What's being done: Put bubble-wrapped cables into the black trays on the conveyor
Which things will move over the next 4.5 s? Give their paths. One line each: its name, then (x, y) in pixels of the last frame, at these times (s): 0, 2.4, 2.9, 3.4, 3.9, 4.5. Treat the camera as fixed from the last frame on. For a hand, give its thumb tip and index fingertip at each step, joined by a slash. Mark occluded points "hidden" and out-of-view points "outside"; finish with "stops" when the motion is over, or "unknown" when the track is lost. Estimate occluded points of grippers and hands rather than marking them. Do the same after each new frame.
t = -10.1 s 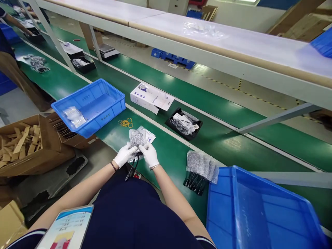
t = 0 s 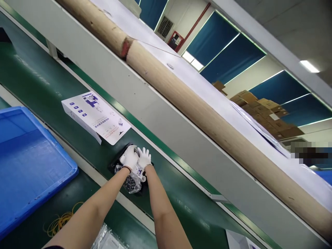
left hand: (136, 152)/(138, 146) outside unknown
right hand: (140, 153)/(142, 151) outside outside unknown

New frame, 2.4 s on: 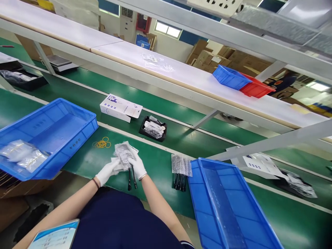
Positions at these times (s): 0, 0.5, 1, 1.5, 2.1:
bubble-wrapped black cable: (126, 155) (118, 155) (113, 156) (111, 159) (120, 151)
white card in clear bag: (118, 165) (116, 168) (112, 169) (107, 170) (123, 146)
left hand: (119, 160)/(122, 160) (120, 158)/(122, 157) (115, 161)/(117, 159) (113, 160)/(114, 161) (122, 158)/(118, 157)
right hand: (128, 159)/(130, 149) (123, 159)/(128, 163) (117, 161)/(125, 164) (119, 161)/(122, 164) (128, 157)/(131, 159)

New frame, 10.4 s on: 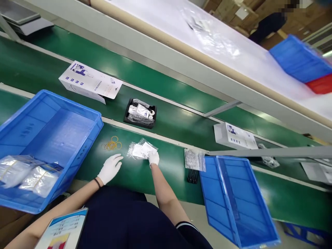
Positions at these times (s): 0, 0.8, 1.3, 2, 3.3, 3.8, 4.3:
bubble-wrapped black cable: (190, 161) (196, 161) (173, 167) (157, 179) (138, 160) (126, 157) (120, 159)
white card in clear bag: (148, 150) (128, 183) (154, 188) (150, 191) hidden (120, 164) (116, 169)
left hand: (119, 162)/(122, 158) (128, 184)/(126, 177) (158, 184)/(154, 178) (162, 184)/(156, 170) unknown
right hand: (149, 151)/(151, 150) (194, 163)/(199, 162) (171, 165)/(172, 152) (156, 178)/(160, 176) (140, 160)/(138, 157) (129, 173)/(120, 168) (111, 184)/(124, 153)

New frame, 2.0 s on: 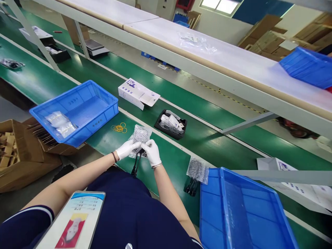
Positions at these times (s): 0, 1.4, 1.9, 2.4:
bubble-wrapped black cable: (140, 138) (132, 125) (124, 120) (119, 118)
white card in clear bag: (133, 149) hidden (119, 129) (115, 129)
right hand: (142, 144)/(146, 146) (134, 129)/(134, 128) (123, 136)/(118, 131) (108, 134)/(124, 120)

